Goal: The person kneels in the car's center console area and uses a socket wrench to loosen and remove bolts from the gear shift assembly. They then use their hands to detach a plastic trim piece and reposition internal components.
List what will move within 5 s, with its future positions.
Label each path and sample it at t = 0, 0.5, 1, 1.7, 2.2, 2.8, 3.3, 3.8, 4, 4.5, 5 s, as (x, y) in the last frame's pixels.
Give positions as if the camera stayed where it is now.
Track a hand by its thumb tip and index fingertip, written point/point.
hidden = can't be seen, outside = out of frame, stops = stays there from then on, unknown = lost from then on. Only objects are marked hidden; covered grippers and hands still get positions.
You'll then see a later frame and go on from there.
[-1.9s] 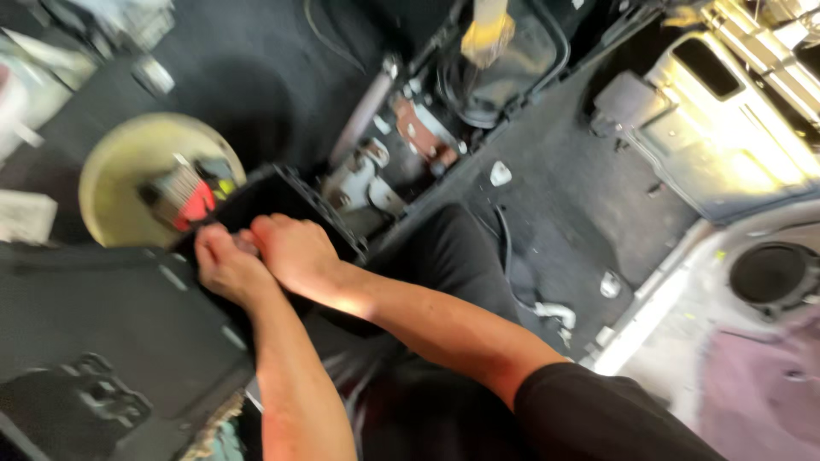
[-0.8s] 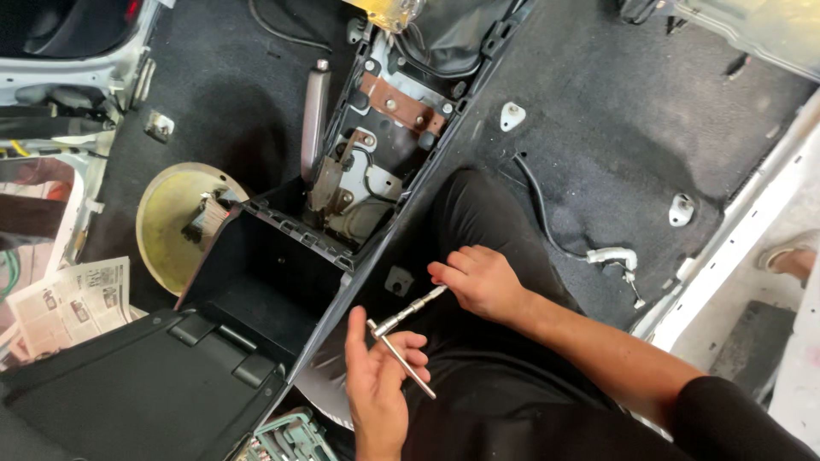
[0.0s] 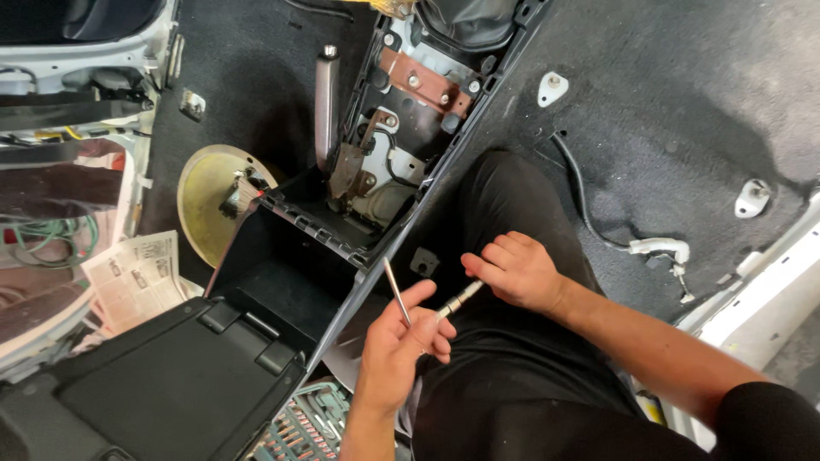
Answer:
metal T-handle socket wrench: (439, 314) (436, 268) (453, 97) (421, 86) (500, 91) (457, 85) (479, 105) (475, 102) (467, 103) (447, 106) (468, 106)
left hand: (429, 314)/(430, 285) (421, 293)/(415, 274) (436, 112)/(434, 104) (411, 73)/(404, 85) (517, 122)/(523, 63) (445, 103)/(433, 79) (443, 94)/(468, 53) (455, 95)/(420, 32) (445, 88)/(382, 48) (418, 93)/(329, 69) (455, 123)/(453, 93)
right hand: (471, 273)/(465, 260) (669, 101)/(705, 86) (658, 121)/(659, 125) (652, 125)/(653, 126) (645, 131)/(647, 133) (638, 128)/(643, 130) stops

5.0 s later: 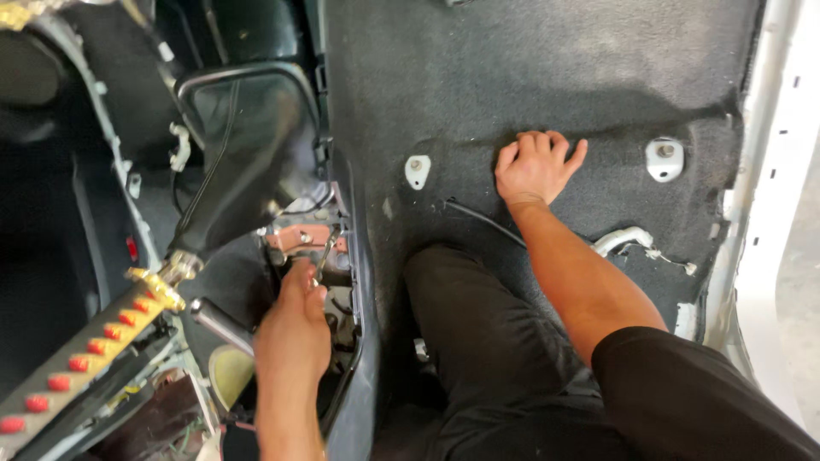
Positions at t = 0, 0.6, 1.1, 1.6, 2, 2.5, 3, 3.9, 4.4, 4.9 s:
metal T-handle socket wrench: (320, 266) (300, 279) (300, 283) (317, 285) (297, 278) (304, 256) (313, 231) hidden hidden hidden
left hand: (314, 291)/(303, 265) (316, 296)/(251, 283) (279, 326)/(272, 287) (318, 286)/(295, 267) (287, 279)/(203, 305) (306, 239)/(258, 202) (329, 226)/(311, 213) (341, 191)/(343, 179) (322, 229)/(319, 219) (316, 209)/(314, 209)
right hand: (514, 143)/(520, 138) (517, 141)/(526, 141) (519, 141)/(528, 136) (519, 136)/(526, 129) (517, 132)/(526, 123) (497, 122)/(525, 97) (313, 229)/(271, 218) (327, 220)/(256, 215) (317, 212)/(265, 186) (313, 232)/(273, 196)

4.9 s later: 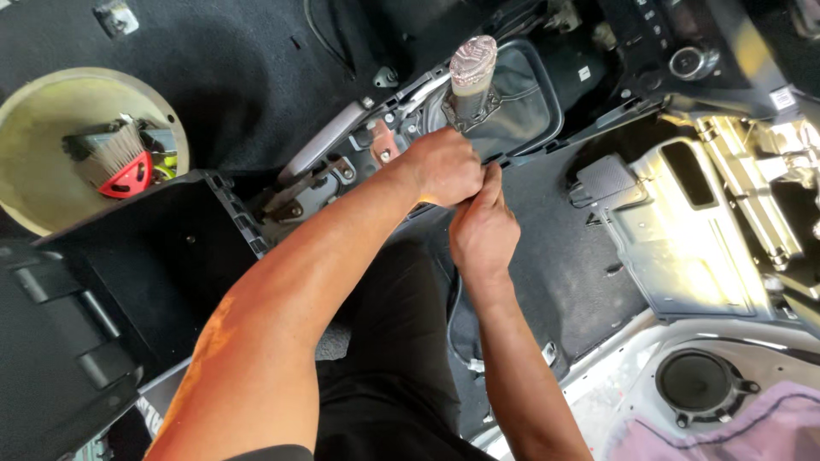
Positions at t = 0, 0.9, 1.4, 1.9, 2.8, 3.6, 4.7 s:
metal T-handle socket wrench: hidden (408, 134) (368, 72) (369, 89) (369, 114) hidden (373, 85)
left hand: (461, 184)/(454, 180) (398, 159)/(396, 151) (378, 105)/(394, 96) (376, 103)/(376, 95) (339, 81)/(328, 59) (365, 96)/(364, 69) (370, 98)/(374, 57)
right hand: (467, 197)/(500, 164) (509, 281)/(535, 281) (520, 279)/(521, 289) (518, 279)/(516, 285) (508, 285)/(506, 289) (514, 281)/(510, 285) (508, 284)/(504, 287)

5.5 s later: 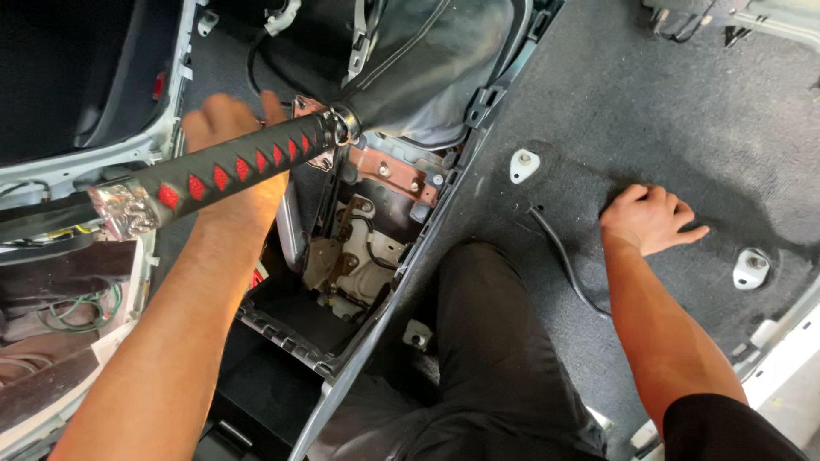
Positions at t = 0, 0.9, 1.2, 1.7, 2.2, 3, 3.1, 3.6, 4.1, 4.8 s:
metal T-handle socket wrench: (307, 143) (305, 145) (307, 150) (311, 151) (305, 145) (306, 140) (308, 139) (310, 141) (284, 139) (302, 137)
left hand: (270, 150)/(262, 107) (242, 154)/(231, 140) (244, 182)/(239, 166) (265, 173)/(255, 152) (248, 157)/(249, 147) (270, 146)/(261, 156) (254, 125)/(245, 140) (288, 152)/(279, 153) (277, 140)/(268, 135) (293, 137)/(280, 132)

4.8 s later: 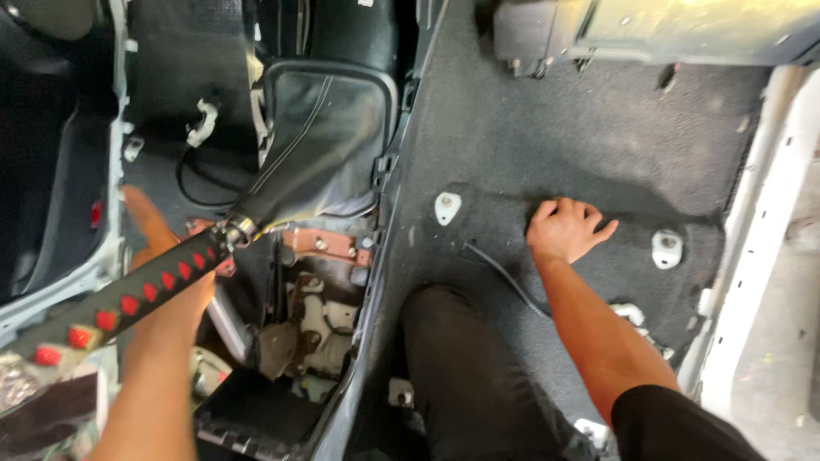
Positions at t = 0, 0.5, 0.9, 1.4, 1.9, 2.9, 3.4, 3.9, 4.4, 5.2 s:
metal T-handle socket wrench: (225, 238) (236, 235) (220, 239) (235, 258) (250, 277) (325, 250) (368, 200) (387, 68) (403, 51) (383, 45)
left hand: (219, 240)/(206, 238) (232, 223)/(215, 222) (211, 214)/(194, 217) (225, 219)/(204, 219) (229, 284)/(224, 287) (332, 241)/(318, 256) (346, 213)/(351, 205) (365, 82)/(374, 73) (405, 77)/(392, 56) (375, 79)/(373, 80)
right hand: (555, 199)/(561, 200) (555, 199)/(559, 200) (555, 198)/(560, 199) (560, 199)/(565, 205) (557, 198)/(563, 200) (555, 198)/(561, 204) (554, 200)/(559, 202) (553, 200)/(558, 202) (551, 200)/(558, 200) (451, 104)/(469, 51)

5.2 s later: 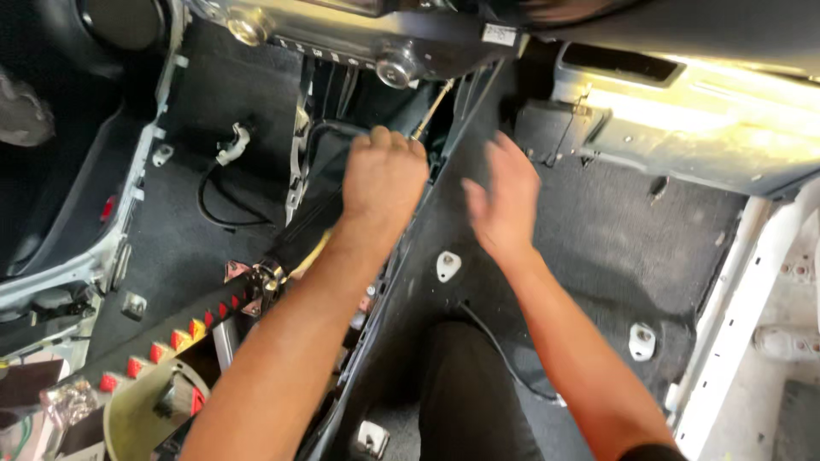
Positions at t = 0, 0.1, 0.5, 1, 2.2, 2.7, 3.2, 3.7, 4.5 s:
metal T-handle socket wrench: (420, 131) (425, 126) (417, 145) (436, 113) (422, 139) (434, 148) (424, 139) (422, 136) (298, 396)
left hand: (409, 157)/(406, 156) (414, 156)/(416, 153) (494, 191)/(474, 195) (445, 145)/(443, 139) (404, 157)/(393, 142) (431, 135)/(452, 162) (443, 145)/(430, 142) (432, 144)/(424, 137) (287, 420)/(296, 399)
right hand: (469, 186)/(492, 149) (430, 152)/(419, 122) (406, 142)/(416, 133) (412, 150)/(414, 127) (392, 157)/(403, 136) (403, 119)/(428, 118) (388, 154)/(396, 153) (410, 139)/(395, 136) (483, 250)/(499, 250)

